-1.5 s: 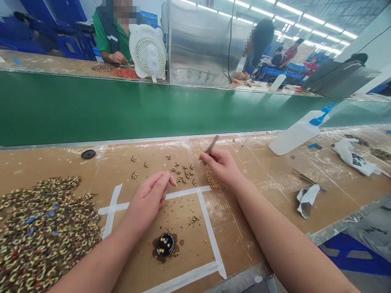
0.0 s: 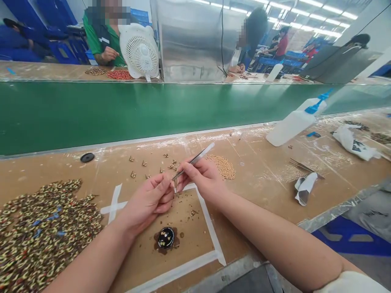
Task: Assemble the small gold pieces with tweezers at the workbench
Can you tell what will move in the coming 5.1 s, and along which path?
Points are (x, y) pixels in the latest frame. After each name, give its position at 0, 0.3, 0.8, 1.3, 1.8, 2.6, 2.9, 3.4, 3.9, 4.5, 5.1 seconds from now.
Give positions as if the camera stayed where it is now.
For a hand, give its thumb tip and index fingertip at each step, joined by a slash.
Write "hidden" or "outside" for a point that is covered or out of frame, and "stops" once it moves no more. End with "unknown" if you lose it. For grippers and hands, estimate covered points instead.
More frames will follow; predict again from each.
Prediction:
metal tweezers: (193, 161) (193, 162) (184, 193) (178, 214) (178, 219) (190, 167) (171, 208) (203, 158) stops
small gold piece: (172, 180) (173, 181) (164, 177) (155, 173) (148, 170) (170, 170) (168, 171) (173, 172) (170, 173) (173, 176) (180, 182)
left hand: (174, 176)/(171, 190) (175, 177)/(173, 190) (161, 173)/(168, 164) (160, 165)/(169, 163) (155, 168)/(158, 158) (169, 170)/(172, 170) (169, 171)/(168, 173) (177, 175)/(174, 174) (171, 173)/(168, 173) (175, 175)/(172, 176) (181, 179)/(176, 185)
right hand: (181, 166)/(178, 173) (182, 166)/(179, 173) (170, 212)/(176, 219) (166, 236)/(171, 240) (167, 240)/(168, 242) (189, 160)/(187, 169) (165, 222)/(170, 233) (195, 157)/(189, 166) (193, 158)/(188, 166) (195, 157)/(191, 167) (199, 153)/(196, 167)

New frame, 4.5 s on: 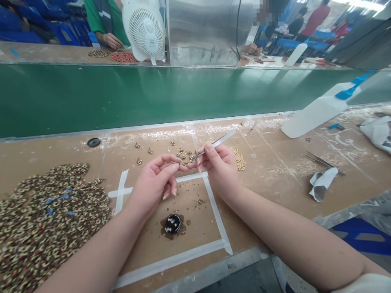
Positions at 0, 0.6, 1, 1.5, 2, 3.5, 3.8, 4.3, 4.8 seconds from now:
metal tweezers: (213, 146) (213, 145) (217, 141) (205, 145) (203, 146) (214, 141) (254, 138) (333, 196) (262, 175)
stained white wiping cloth: (322, 183) (322, 183) (322, 183) (322, 183) (322, 183) (322, 183) (322, 183) (328, 181) (236, 178)
small gold piece: (180, 164) (187, 169) (190, 169) (188, 172) (188, 171) (185, 170) (190, 175) (184, 175) (174, 183)
left hand: (182, 162)/(179, 164) (189, 166)/(183, 172) (191, 170)/(191, 169) (192, 174)/(181, 168) (193, 174)/(180, 168) (190, 170)/(184, 170) (196, 172)/(192, 174) (186, 174)/(184, 172) (173, 181)/(174, 178)
right hand: (205, 143)/(199, 154) (210, 139)/(205, 155) (209, 143)/(203, 158) (193, 152)/(193, 164) (192, 150)/(192, 163) (207, 140)/(200, 152) (244, 141)/(230, 137) (323, 198)/(320, 192) (242, 172)/(241, 169)

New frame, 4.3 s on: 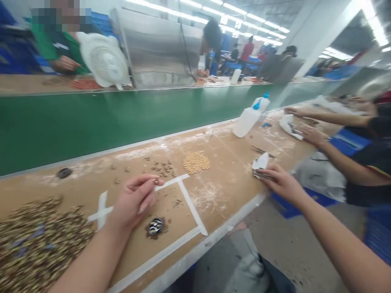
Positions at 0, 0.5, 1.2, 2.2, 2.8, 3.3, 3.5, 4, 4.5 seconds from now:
metal tweezers: (264, 173) (204, 168) (168, 189) (170, 186) (171, 193) (178, 181) (219, 151) (240, 154) (179, 144)
stained white wiping cloth: (260, 164) (193, 175) (160, 183) (161, 177) (163, 182) (171, 166) (213, 146) (237, 162) (253, 172)
small gold piece: (155, 181) (148, 188) (150, 179) (148, 175) (147, 178) (154, 174) hidden hidden hidden
left hand: (156, 180)/(156, 180) (146, 187)/(148, 185) (147, 179)/(150, 174) (145, 174)/(148, 173) (145, 175)/(148, 173) (150, 176)/(155, 173) (145, 174)/(148, 173) (121, 161)/(123, 162) (113, 172)/(112, 175)
right hand: (259, 177)/(258, 173) (193, 169)/(193, 168) (156, 178)/(154, 178) (156, 175)/(154, 173) (155, 183)/(155, 179) (165, 167)/(167, 167) (206, 144)/(209, 142) (233, 152)/(235, 147) (175, 139)/(173, 152)

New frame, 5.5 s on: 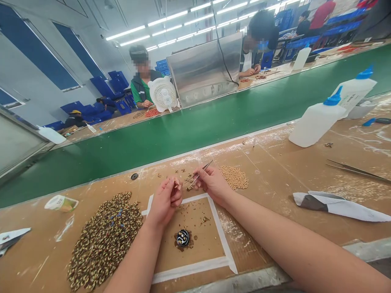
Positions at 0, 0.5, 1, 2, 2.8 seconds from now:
metal tweezers: (200, 174) (203, 171) (207, 173) (210, 193) (206, 173)
small gold piece: (177, 182) (180, 182) (186, 185) stops
left hand: (177, 177)/(178, 186) (179, 179)/(182, 187) (184, 184)/(184, 192) (185, 187)/(184, 194) (186, 185)/(190, 189)
right hand: (197, 169)/(194, 174) (195, 173)/(197, 174) (196, 177)/(197, 178) (191, 194)/(190, 193) (197, 172)/(199, 177)

